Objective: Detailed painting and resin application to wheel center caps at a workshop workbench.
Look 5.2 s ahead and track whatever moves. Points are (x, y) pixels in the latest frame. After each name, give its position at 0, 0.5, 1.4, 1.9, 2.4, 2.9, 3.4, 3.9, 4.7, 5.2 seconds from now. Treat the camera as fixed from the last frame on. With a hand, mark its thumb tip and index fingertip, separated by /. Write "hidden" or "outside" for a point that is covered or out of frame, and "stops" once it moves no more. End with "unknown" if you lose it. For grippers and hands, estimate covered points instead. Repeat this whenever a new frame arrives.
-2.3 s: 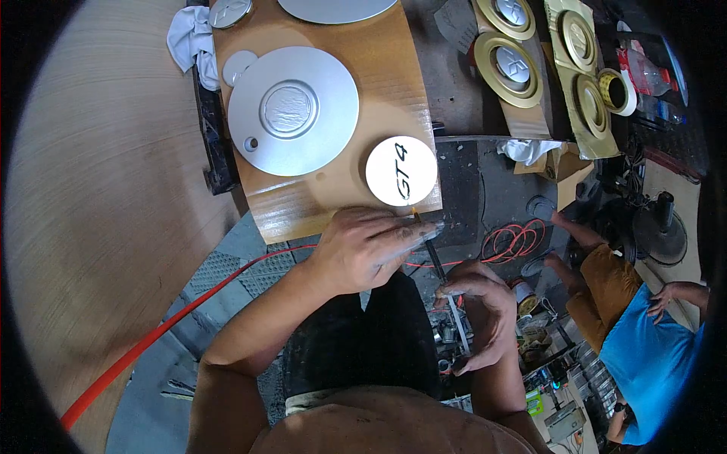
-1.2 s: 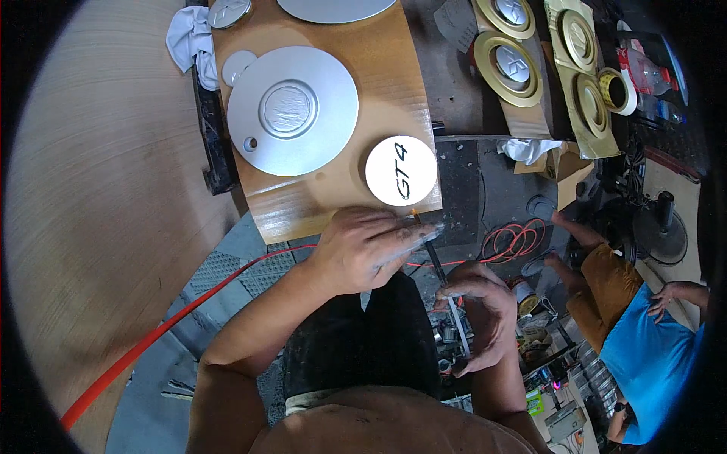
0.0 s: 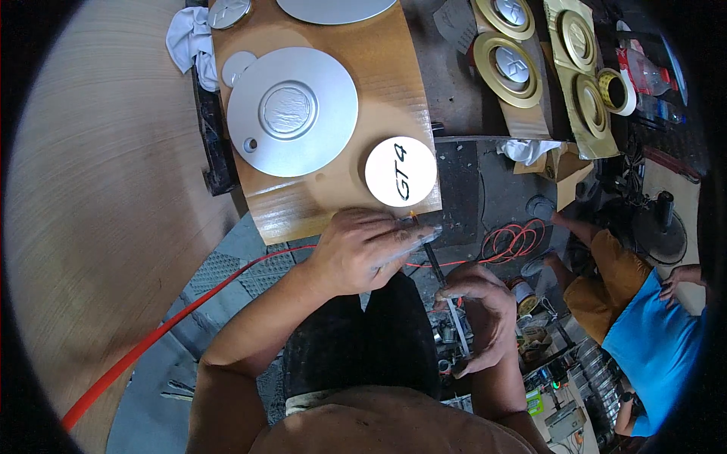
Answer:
thin syringe of black paint: (441, 281) (442, 282) (444, 282) (444, 283) (444, 283) (439, 277) stops
left hand: (404, 251)/(427, 227) (403, 251)/(425, 228) (403, 251)/(425, 229) (404, 251)/(425, 229) (404, 251)/(426, 230) (403, 243)/(426, 219) (403, 232)/(420, 208) stops

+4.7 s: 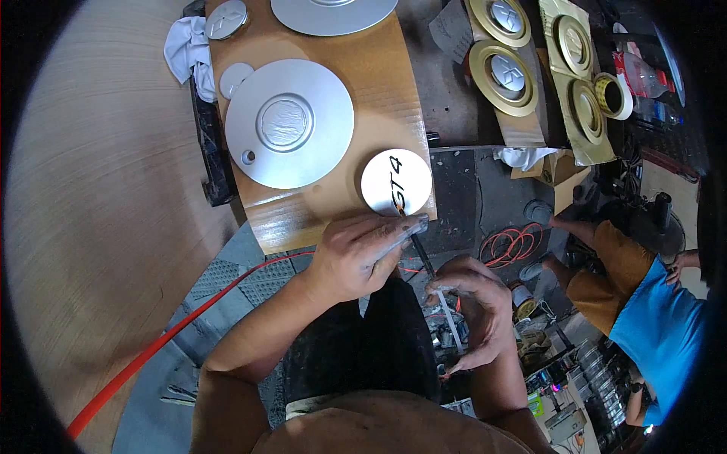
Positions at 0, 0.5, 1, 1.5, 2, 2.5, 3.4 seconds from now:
round silver GT4 wheel cap: (396, 183) (396, 183) (396, 183) (396, 183) (396, 183) (391, 182) (379, 179)
thin syringe of black paint: (432, 277) (433, 281) (448, 319) (463, 314) (524, 298) (522, 295) (502, 295)
left hand: (397, 242)/(417, 217) (398, 245)/(416, 222) (426, 294)/(446, 266) (445, 320)/(452, 298) (401, 254)/(342, 210) (393, 203)/(342, 141) (386, 211)/(352, 132)
right hand: (446, 370)/(434, 281) (445, 374)/(434, 287) (448, 403)/(447, 323) (458, 321)/(462, 306) (511, 298)/(510, 294) (508, 296)/(507, 290) (482, 286)/(487, 284)

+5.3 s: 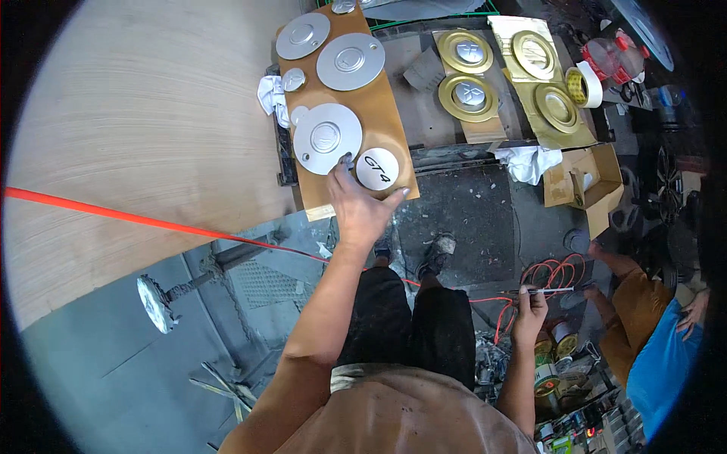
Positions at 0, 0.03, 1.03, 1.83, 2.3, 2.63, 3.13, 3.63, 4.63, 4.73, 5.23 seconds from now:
thin syringe of black paint: (536, 292) (536, 292) (468, 311) (422, 277) (420, 273) (422, 261) (429, 250) (407, 222) (401, 211) stops
left hand: (397, 189)/(345, 157) (397, 189)/(344, 155) (436, 311)/(453, 271) (407, 276)/(415, 235) (400, 274)/(420, 236) (395, 257)/(417, 229) (402, 243)/(427, 216) (381, 223)/(397, 191) (379, 214)/(395, 188) stops
right hand: (523, 288)/(521, 291) (522, 289)/(520, 292) (449, 298)/(460, 291) (416, 334)/(420, 275) (417, 334)/(424, 271) (416, 337)/(424, 264) (424, 325)/(431, 253) (415, 289)/(409, 222) (408, 273)/(404, 211) stops

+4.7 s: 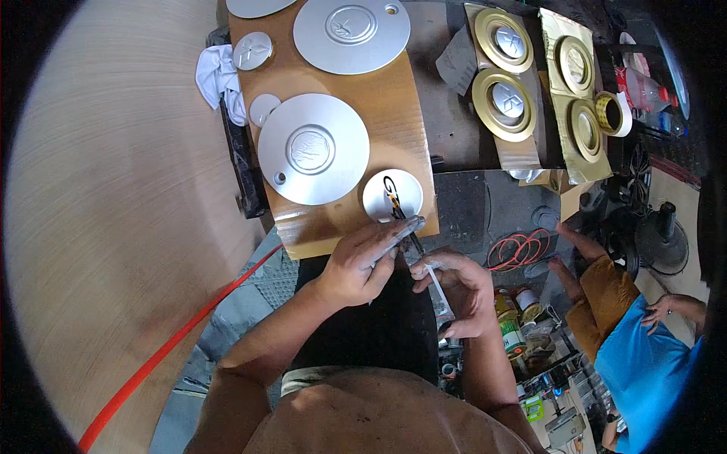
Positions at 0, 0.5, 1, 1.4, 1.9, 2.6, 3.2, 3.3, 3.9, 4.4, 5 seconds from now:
thin syringe of black paint: (424, 257) (423, 254) (424, 256) (423, 255) (423, 256) (422, 255) (422, 255) (423, 258) (474, 299) (454, 325) (487, 301)
left hand: (387, 251)/(412, 220) (386, 250)/(411, 217) (386, 251)/(410, 219) (388, 250)/(410, 220) (385, 250)/(410, 219) (386, 250)/(410, 220) (385, 253)/(411, 220) (386, 255)/(413, 223) (406, 313)/(423, 285) (364, 313)/(356, 303) (386, 313)/(388, 300)
right hand: (444, 341)/(429, 257) (443, 341)/(429, 257) (442, 341)/(428, 258) (441, 342)/(429, 258) (441, 343)/(427, 258) (441, 342)/(428, 258) (441, 343)/(426, 259) (443, 347)/(428, 263) (481, 350)/(475, 299) (448, 324)/(448, 319) (500, 312)/(489, 295)

